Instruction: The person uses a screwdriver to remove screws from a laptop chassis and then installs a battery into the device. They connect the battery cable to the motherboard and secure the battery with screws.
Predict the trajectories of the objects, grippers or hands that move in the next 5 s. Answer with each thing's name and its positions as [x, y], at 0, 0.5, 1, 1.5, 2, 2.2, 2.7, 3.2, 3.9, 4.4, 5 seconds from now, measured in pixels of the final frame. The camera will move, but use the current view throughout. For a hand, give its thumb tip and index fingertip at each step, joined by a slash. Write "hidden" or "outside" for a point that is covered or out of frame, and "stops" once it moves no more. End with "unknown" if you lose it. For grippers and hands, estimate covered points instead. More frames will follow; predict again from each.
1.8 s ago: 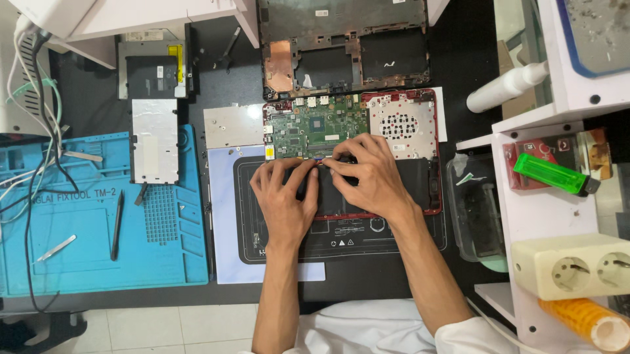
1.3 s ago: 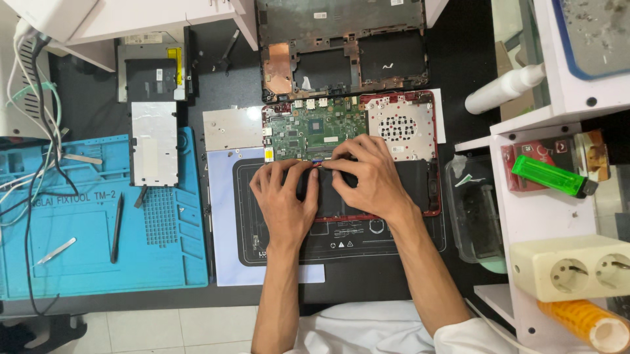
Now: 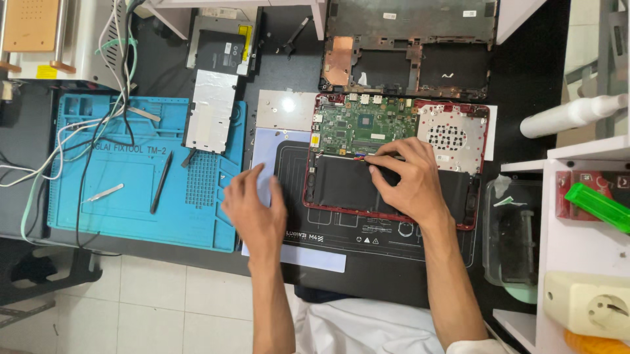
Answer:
black-handled screwdriver: hidden [245, 202] [248, 202] [245, 193] [248, 172] [251, 173] [325, 181] [317, 182] [313, 186] [293, 158] [304, 149]
left hand: [274, 179]/[261, 165] [248, 221]/[240, 213] [247, 221]/[239, 216] [239, 208]/[234, 203] [241, 187]/[238, 180] [246, 187]/[243, 179] [307, 190]/[310, 180] [294, 187]/[300, 176] [290, 194]/[295, 182] [268, 172]/[274, 162] [273, 169]/[285, 159]
right hand: [374, 169]/[369, 160] [374, 170]/[368, 160] [374, 167]/[368, 159] [373, 169]/[370, 160] [373, 168]/[369, 159] [371, 168]/[368, 150] [374, 168]/[377, 160] [366, 185]/[366, 176] [346, 196]/[357, 186] [328, 203]/[326, 172] [326, 205]/[325, 175]

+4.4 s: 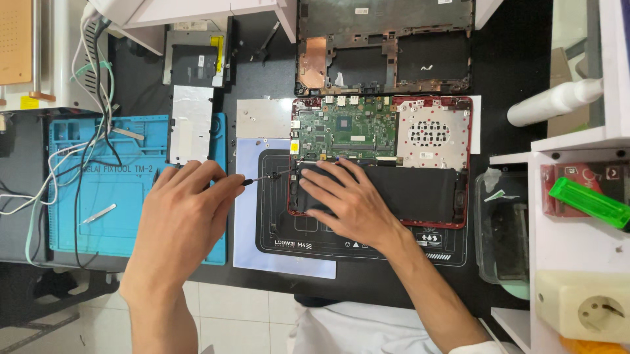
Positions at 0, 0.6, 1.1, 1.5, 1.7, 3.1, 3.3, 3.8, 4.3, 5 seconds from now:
black-handled screwdriver: [253, 181] [263, 172] [270, 169] [273, 166] [273, 169] [270, 170] [263, 175] [261, 181] [236, 171] [200, 163]
left hand: [234, 195]/[239, 183] [239, 191]/[251, 180] [242, 189]/[255, 177] [246, 189]/[264, 170] [261, 188]/[252, 174] [252, 191]/[260, 171] [261, 197]/[259, 176] [268, 190]/[254, 176] [219, 178]/[211, 174] [181, 168]/[173, 173]
right hand: [310, 215]/[304, 183] [307, 217]/[304, 186] [310, 216]/[306, 184] [309, 216]/[306, 184] [310, 216]/[306, 185] [310, 217]/[304, 190] [311, 214]/[306, 191] [310, 212]/[306, 192] [297, 181]/[297, 164] [269, 151]/[263, 148]

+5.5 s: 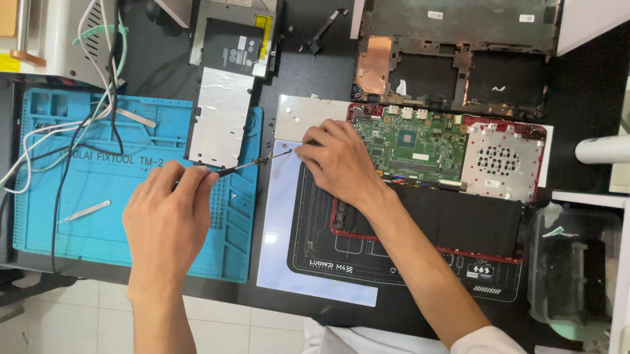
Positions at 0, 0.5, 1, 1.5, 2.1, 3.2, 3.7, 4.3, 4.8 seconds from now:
black-handled screwdriver: [234, 169] [235, 177] [274, 222] [330, 229] [333, 216] [338, 182] [345, 178] stops
left hand: [213, 174]/[204, 176] [210, 185]/[202, 183] [247, 229]/[246, 218] [299, 240]/[306, 230] [307, 227]/[309, 212] [322, 191]/[320, 185] [321, 190]/[329, 179] [347, 192]/[337, 175] [345, 192]/[329, 177]
right hand: [303, 159]/[300, 155] [298, 162]/[298, 154] [337, 215]/[337, 208] [360, 221]/[368, 216] [363, 210]/[366, 205] [357, 202]/[354, 183] stops

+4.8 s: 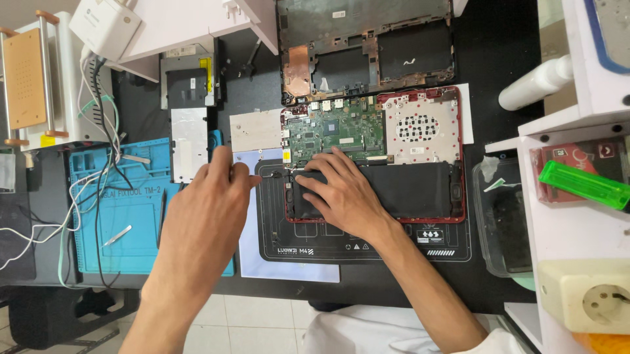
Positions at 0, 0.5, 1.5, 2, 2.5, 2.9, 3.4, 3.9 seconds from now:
black-handled screwdriver: [258, 178] [263, 176] [258, 179] [244, 187] [225, 191] [167, 199] [183, 203] [264, 162]
left hand: [255, 189]/[239, 179] [260, 185]/[243, 180] [256, 195]/[251, 180] [244, 198]/[235, 187] [216, 199]/[207, 195] [149, 208]/[143, 211] [165, 213]/[162, 216] [238, 164]/[238, 166]
right hand: [308, 198]/[300, 181] [307, 197]/[299, 180] [309, 199]/[299, 182] [308, 201]/[301, 184] [296, 192]/[290, 174] [263, 181]/[267, 175] [255, 165]/[248, 157] [307, 155]/[300, 146]

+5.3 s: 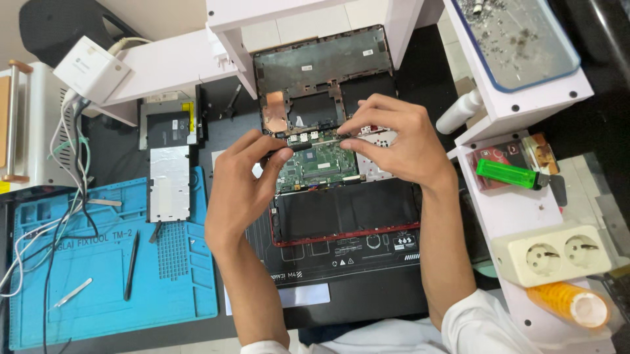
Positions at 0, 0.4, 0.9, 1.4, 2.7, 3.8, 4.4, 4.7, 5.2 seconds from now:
black-handled screwdriver: [313, 146] [308, 146] [291, 146] [295, 145] [261, 144] [266, 144] [240, 164] [231, 192] [226, 199]
left hand: [290, 150]/[283, 145] [286, 154]/[276, 150] [270, 154]/[262, 147] [272, 154]/[265, 147] [229, 150]/[231, 144] [239, 152]/[234, 141] [217, 173]/[207, 159] [216, 200]/[206, 194] [216, 198]/[204, 202]
right hand: [344, 147]/[342, 128] [339, 146]/[340, 133] [338, 139]/[337, 126] [342, 134]/[342, 122] [351, 118]/[355, 116] [344, 128]/[345, 119] [312, 155]/[306, 145] [292, 180]/[282, 152] [278, 194]/[274, 185]

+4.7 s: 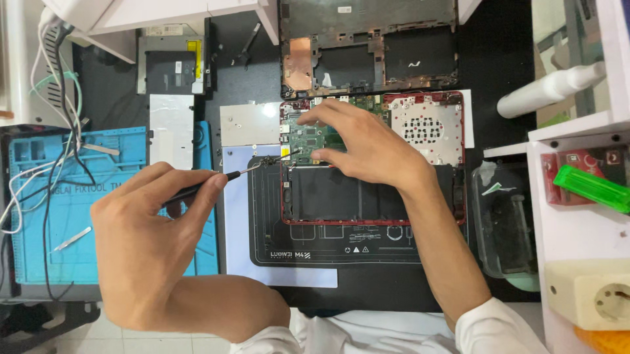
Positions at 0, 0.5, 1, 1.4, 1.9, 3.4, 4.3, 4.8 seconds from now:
black-handled screwdriver: [240, 173] [235, 179] [238, 175] [248, 171] [257, 171] [257, 173] [259, 174] [253, 180]
left hand: [222, 182]/[210, 174] [222, 177]/[209, 180] [224, 171]/[212, 172] [239, 178]/[225, 186] [256, 180]/[237, 173] [234, 190]/[239, 177] [226, 200]/[242, 173] [221, 203]/[235, 183]
right hand: [314, 159]/[305, 123] [294, 170]/[291, 158] [295, 170]/[293, 164] [295, 170]/[295, 163] [297, 168]/[295, 162] [295, 173]/[292, 160] [296, 180]/[296, 169] [297, 180]/[287, 167]

